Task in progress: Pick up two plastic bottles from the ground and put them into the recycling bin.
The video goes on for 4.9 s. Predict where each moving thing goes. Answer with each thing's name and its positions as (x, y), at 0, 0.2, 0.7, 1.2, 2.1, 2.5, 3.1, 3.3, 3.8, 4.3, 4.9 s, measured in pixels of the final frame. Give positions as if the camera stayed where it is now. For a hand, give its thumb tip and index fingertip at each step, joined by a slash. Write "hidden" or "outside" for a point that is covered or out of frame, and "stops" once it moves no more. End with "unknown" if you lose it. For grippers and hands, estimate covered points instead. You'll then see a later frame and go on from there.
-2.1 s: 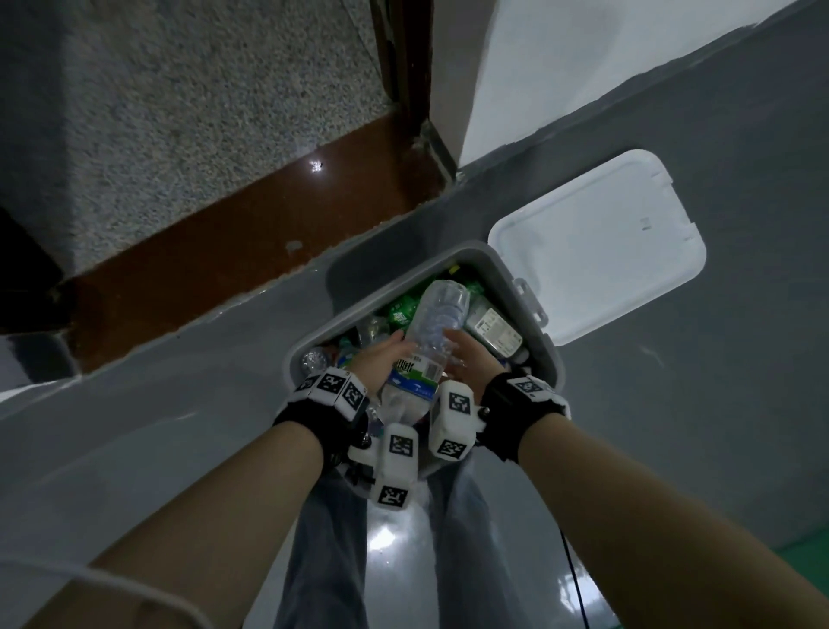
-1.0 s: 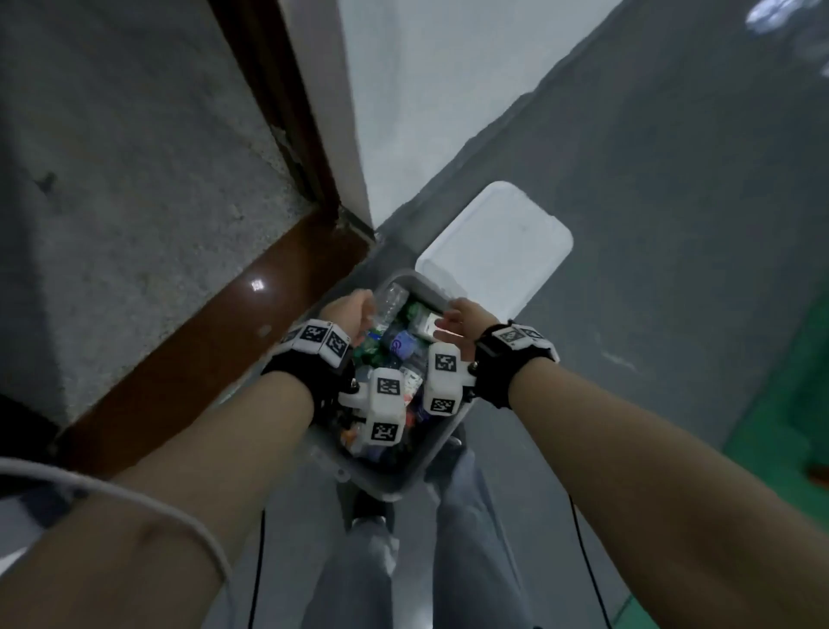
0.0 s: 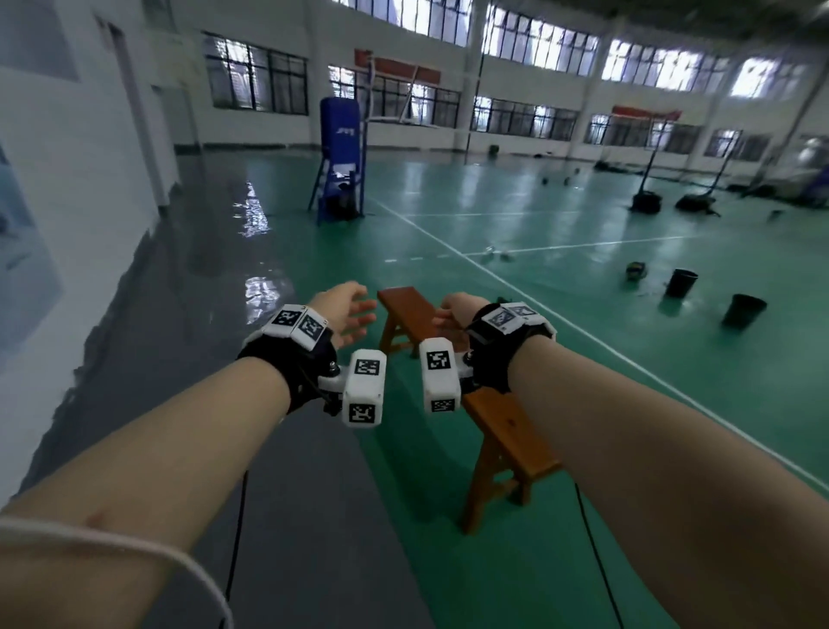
left hand: (363, 291)/(370, 294) (377, 282)/(381, 282) (365, 180)/(366, 179) (345, 152)/(346, 151) (334, 129)/(335, 129) (356, 123)/(356, 123) (398, 128)/(398, 128) (417, 130)/(416, 129) (451, 141)/(451, 140) (466, 161)/(466, 161) (488, 190)/(488, 189)
right hand: (447, 310)/(451, 305) (436, 301)/(439, 293) (399, 189)/(397, 187) (382, 168)/(379, 167) (360, 134)/(357, 134) (381, 126)/(377, 126) (416, 131)/(414, 130) (435, 134)/(432, 133) (471, 145)/(469, 143) (479, 162)/(478, 161) (498, 193)/(496, 191)

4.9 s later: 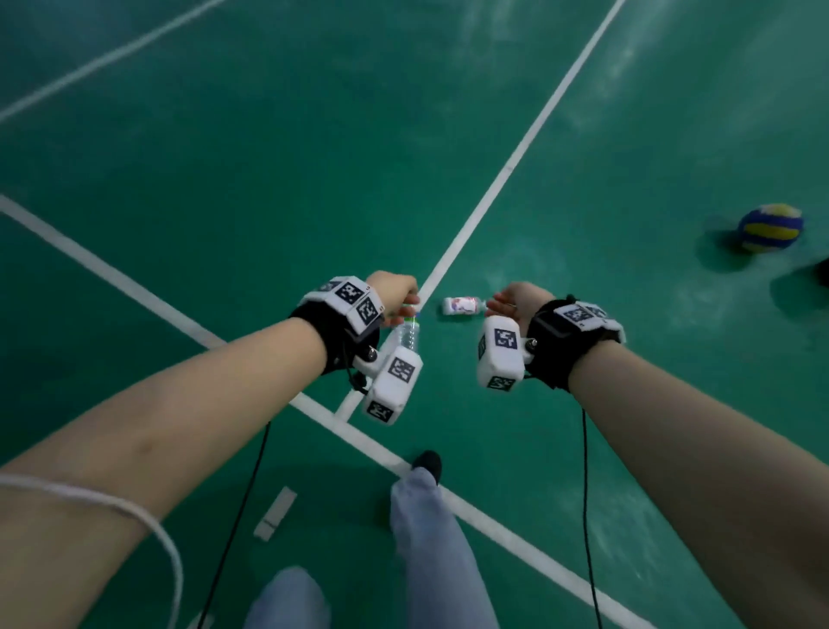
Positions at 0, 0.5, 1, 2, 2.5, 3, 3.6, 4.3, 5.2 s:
large clear bottle with green handle: (409, 340) (409, 340) (406, 329) (416, 312) (414, 313) (419, 315) (455, 231) outside hidden
small bottle with red-white label: (462, 306) (462, 306) (462, 306) (462, 306) (466, 319) (469, 330) (507, 252) outside hidden
left hand: (413, 288)/(418, 293) (399, 315)/(400, 319) (388, 323)/(389, 323) (424, 303)/(414, 313) (417, 308)/(411, 313) (424, 307)/(414, 317) (467, 229)/(452, 239) outside unknown
right hand: (502, 296)/(498, 299) (452, 325)/(450, 323) (415, 326)/(416, 325) (443, 309)/(451, 302) (446, 313)/(455, 313) (454, 330)/(476, 334) (495, 249)/(508, 262) outside unknown

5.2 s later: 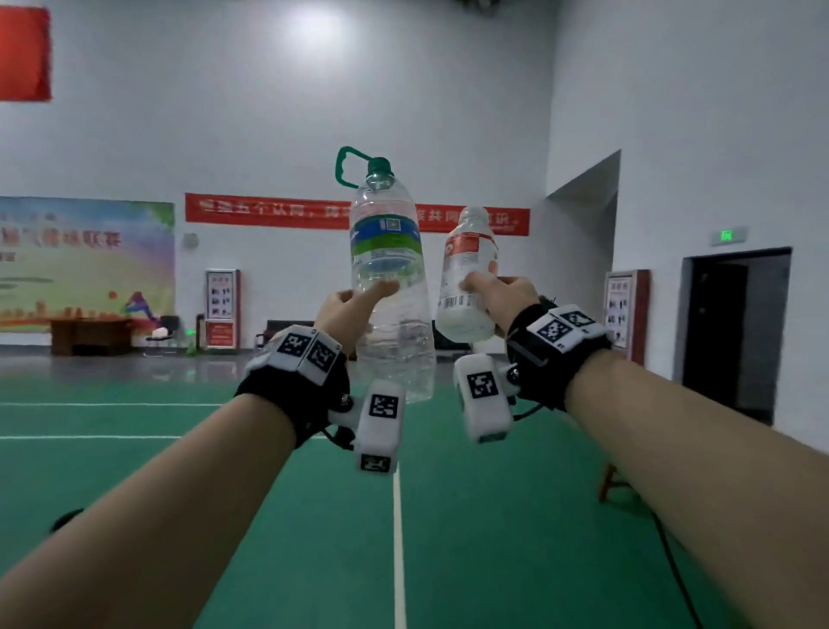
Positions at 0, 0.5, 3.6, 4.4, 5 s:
large clear bottle with green handle: (390, 283) (444, 328) (583, 324) (638, 340) (673, 360)
small bottle with red-white label: (468, 276) (497, 326) (605, 325) (662, 341) (693, 370)
left hand: (401, 278)/(381, 298) (448, 320)/(443, 334) (583, 322)/(584, 327) (637, 336)/(638, 343) (673, 356)/(674, 362)
right hand: (457, 279)/(469, 291) (484, 320)/(496, 334) (602, 320)/(603, 324) (659, 335)/(662, 342) (693, 365)/(692, 369)

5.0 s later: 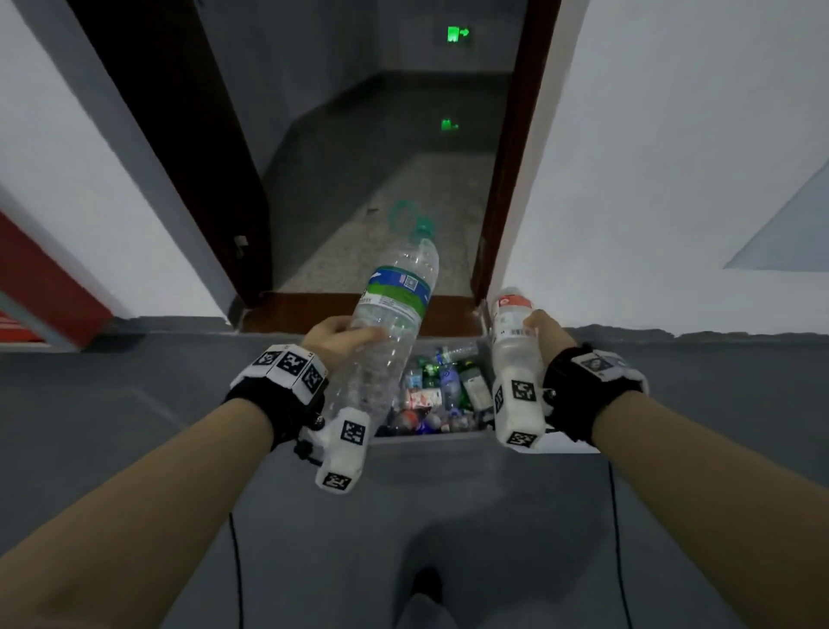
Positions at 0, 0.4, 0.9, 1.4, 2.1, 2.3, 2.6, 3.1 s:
large clear bottle with green handle: (383, 335) (386, 357) (401, 379) (412, 401) (416, 425) (413, 420) (415, 420) (422, 418)
small bottle with red-white label: (514, 337) (499, 360) (466, 366) (485, 387) (470, 378) stops
left hand: (397, 330)/(370, 327) (385, 359)/(369, 349) (390, 380)/(385, 363) (406, 397)/(406, 376) (397, 417)/(407, 396) (406, 412)/(408, 394) (414, 411)/(414, 394) (422, 407)/(421, 392)
right hand: (519, 317)/(515, 339) (494, 332)/(493, 357) (461, 348)/(464, 363) (477, 367)/(482, 389) (461, 362)/(467, 379) (461, 367)/(473, 371) (471, 377)/(488, 373) (476, 387)/(477, 387)

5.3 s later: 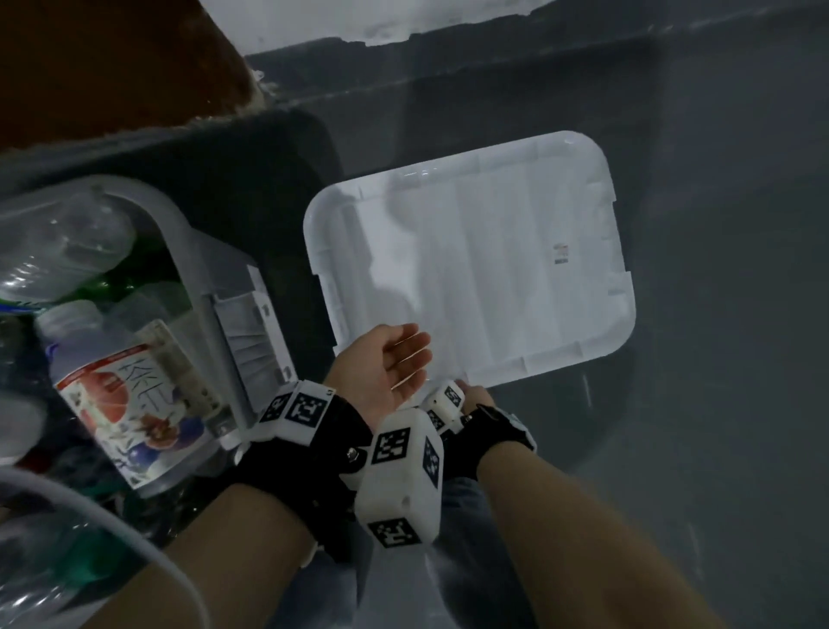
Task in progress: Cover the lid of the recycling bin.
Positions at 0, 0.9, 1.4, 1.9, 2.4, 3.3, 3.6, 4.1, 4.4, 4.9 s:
white plastic bin lid: (470, 263) (514, 288) outside hidden hidden outside outside outside outside outside
left hand: (405, 331)/(420, 332) (365, 369)/(379, 371) unknown
right hand: (463, 384)/(469, 386) (502, 406)/(495, 413) unknown

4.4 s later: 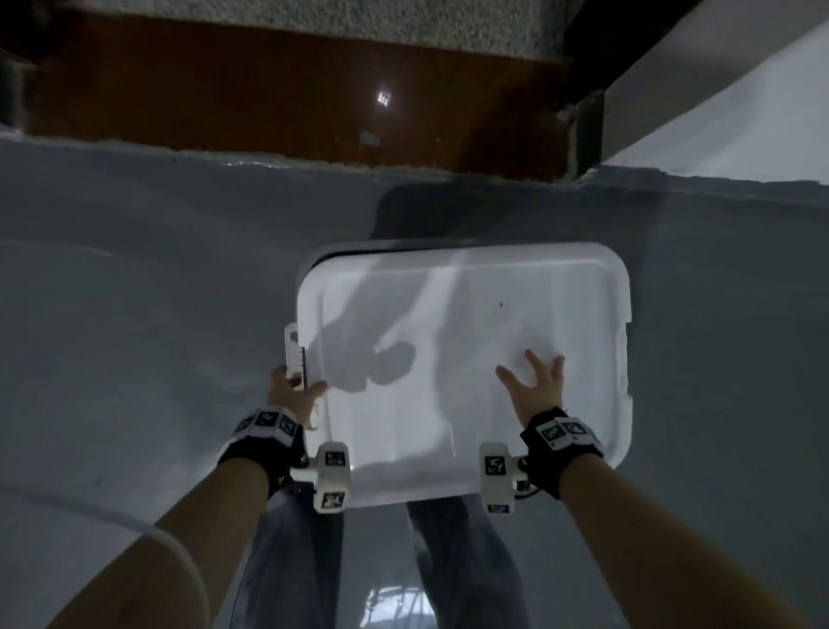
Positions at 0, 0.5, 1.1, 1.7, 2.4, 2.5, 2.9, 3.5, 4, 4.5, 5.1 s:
white plastic bin lid: (462, 372) (454, 362) (454, 356) (456, 354) (457, 351) (456, 352) (456, 350) (464, 342) stops
left hand: (330, 383)/(301, 373) (311, 362)/(310, 375) (314, 355)/(310, 365) (315, 357)/(282, 351) (311, 356)/(286, 345) (310, 356)/(280, 339) (311, 355)/(288, 341) (362, 360)/(373, 365) (445, 363)/(454, 369) (451, 359)/(457, 366) (458, 362)/(466, 371)
right hand: (497, 367)/(526, 351) (552, 380)/(578, 359) (555, 380)/(596, 363) (554, 373)/(596, 363) (553, 377)/(598, 364) (553, 377)/(598, 365) (552, 377)/(597, 364) (626, 375)/(625, 379) (609, 360)/(607, 358) (604, 354)/(608, 356) (606, 352)/(613, 360)

